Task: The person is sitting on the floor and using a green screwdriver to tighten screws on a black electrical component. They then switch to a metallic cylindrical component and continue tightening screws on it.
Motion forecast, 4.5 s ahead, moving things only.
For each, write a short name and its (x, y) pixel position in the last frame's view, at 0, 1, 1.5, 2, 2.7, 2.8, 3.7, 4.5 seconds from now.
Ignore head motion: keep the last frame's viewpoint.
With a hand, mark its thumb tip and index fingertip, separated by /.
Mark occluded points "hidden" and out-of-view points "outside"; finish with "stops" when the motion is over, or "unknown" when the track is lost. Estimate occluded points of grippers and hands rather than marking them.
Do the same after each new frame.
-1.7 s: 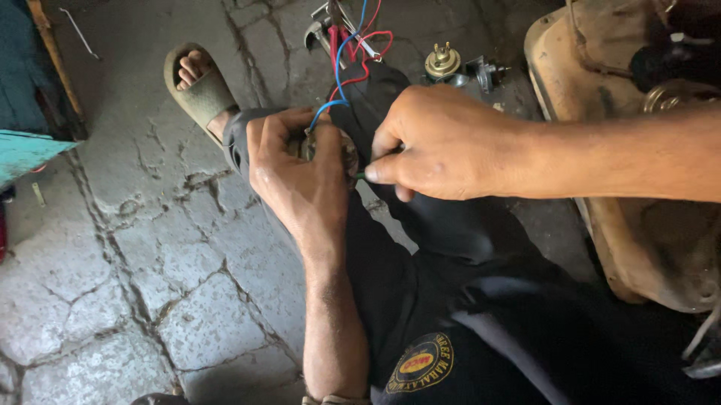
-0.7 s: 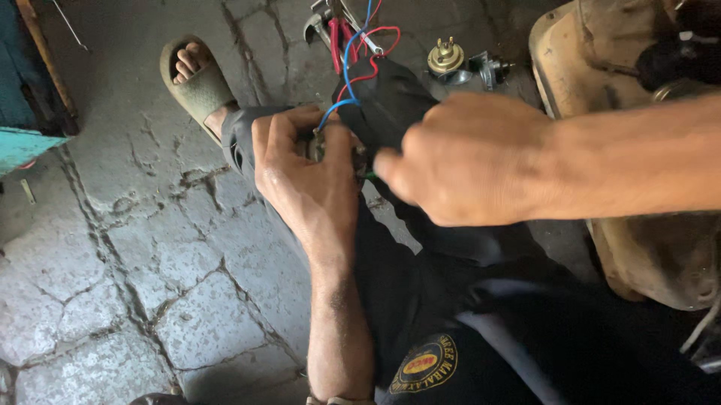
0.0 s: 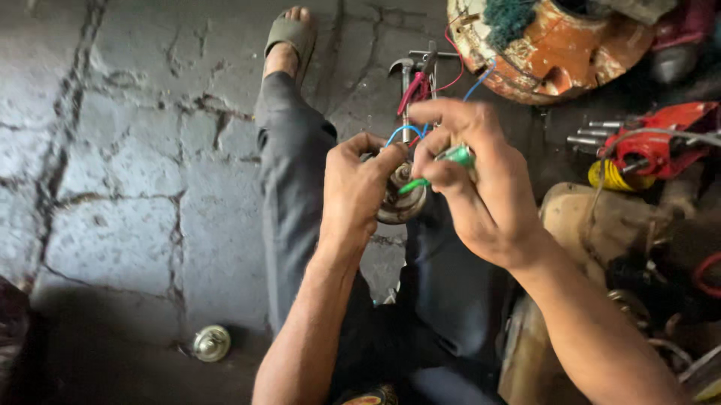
round metal horn: (400, 191) (422, 189) (436, 192) (444, 193) (446, 195) (444, 199) (444, 195) (438, 207)
green screwdriver: (442, 164) (456, 161) (431, 176) (479, 173) (443, 183) (422, 175) (481, 185) hidden
blue wire: (434, 126) (448, 117) (464, 119) (468, 122) (473, 123) stops
thin red wire: (437, 92) (407, 114) (416, 115) (417, 118) (427, 122) (428, 122) (426, 120) (432, 120)
left hand: (399, 151)/(398, 157) (426, 149)/(425, 158) (442, 157)/(438, 167) (448, 158)/(446, 164) (455, 152)/(450, 164) (456, 154)/(451, 164) (454, 152)/(450, 163) (452, 161)/(449, 167)
right hand: (414, 168)/(419, 115) (453, 159)/(476, 112) (513, 170)/(487, 168) (569, 173)/(502, 195) (589, 157)/(517, 204) (544, 112)/(493, 177) (591, 166)/(528, 219) (500, 109)/(481, 172)

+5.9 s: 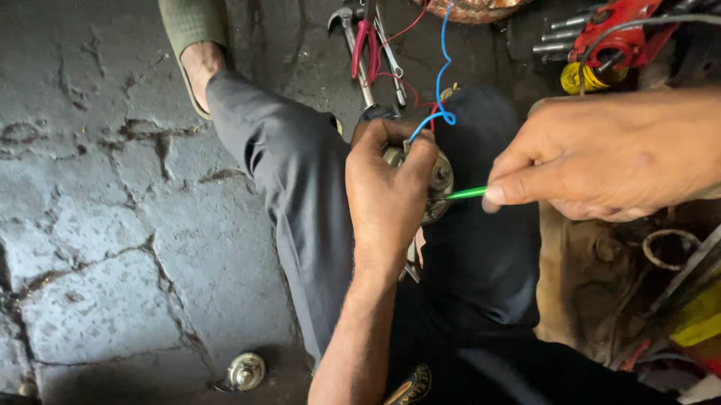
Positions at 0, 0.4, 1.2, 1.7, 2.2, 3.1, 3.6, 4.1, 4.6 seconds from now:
round metal horn: (428, 180) (423, 179) (427, 183) (427, 184) (428, 186) (427, 186) (427, 181) (433, 171) (450, 158)
green screwdriver: (475, 192) (490, 206) (451, 204) (447, 198) (457, 201) (450, 201) (452, 205) (497, 185) (517, 167)
blue wire: (439, 81) (453, 91) (458, 91) (455, 91) (458, 93) (463, 95) (469, 95) (479, 90) (493, 77)
left hand: (423, 134)/(418, 137) (420, 139)/(414, 139) (425, 139)/(420, 139) (423, 139)/(417, 139) (424, 140)/(419, 138) (426, 141)/(420, 141) (430, 138)/(424, 141) (435, 127)/(430, 136) (455, 117)/(449, 125)
right hand: (494, 197)/(499, 207) (538, 215)/(466, 191) (499, 215)/(473, 176) (505, 207)/(492, 175) (494, 212)/(511, 209) (496, 221)/(483, 192) (483, 229)/(456, 211) (485, 199)/(481, 141) (509, 171)/(542, 116)

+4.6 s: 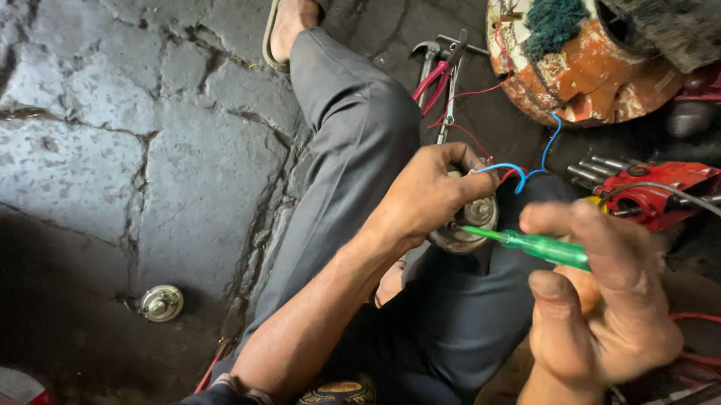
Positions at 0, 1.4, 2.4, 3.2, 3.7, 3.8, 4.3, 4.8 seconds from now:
round metal horn: (469, 214) (396, 253) (443, 368) (426, 343) (414, 328) (414, 316) (386, 275) (455, 174)
green screwdriver: (535, 245) (528, 267) hidden hidden hidden hidden (611, 332) outside
blue wire: (543, 166) (517, 174) (620, 309) (580, 264) (569, 241) (568, 237) (618, 238) (598, 200)
thin red wire: (467, 134) (427, 166) (441, 194) stops
left hand: (493, 181)/(484, 186) (422, 218)/(416, 222) outside/(457, 337) (427, 375)/(446, 312) (431, 361)/(445, 297) (429, 359)/(436, 298) (400, 289)/(407, 238) (474, 192)/(478, 143)
right hand: (525, 246)/(581, 213) (486, 246)/(495, 217) (486, 390)/(503, 394) (455, 349)/(459, 337) (444, 313)/(444, 297) (448, 319)/(447, 299) (546, 309)/(551, 290) (690, 263)/(693, 246)

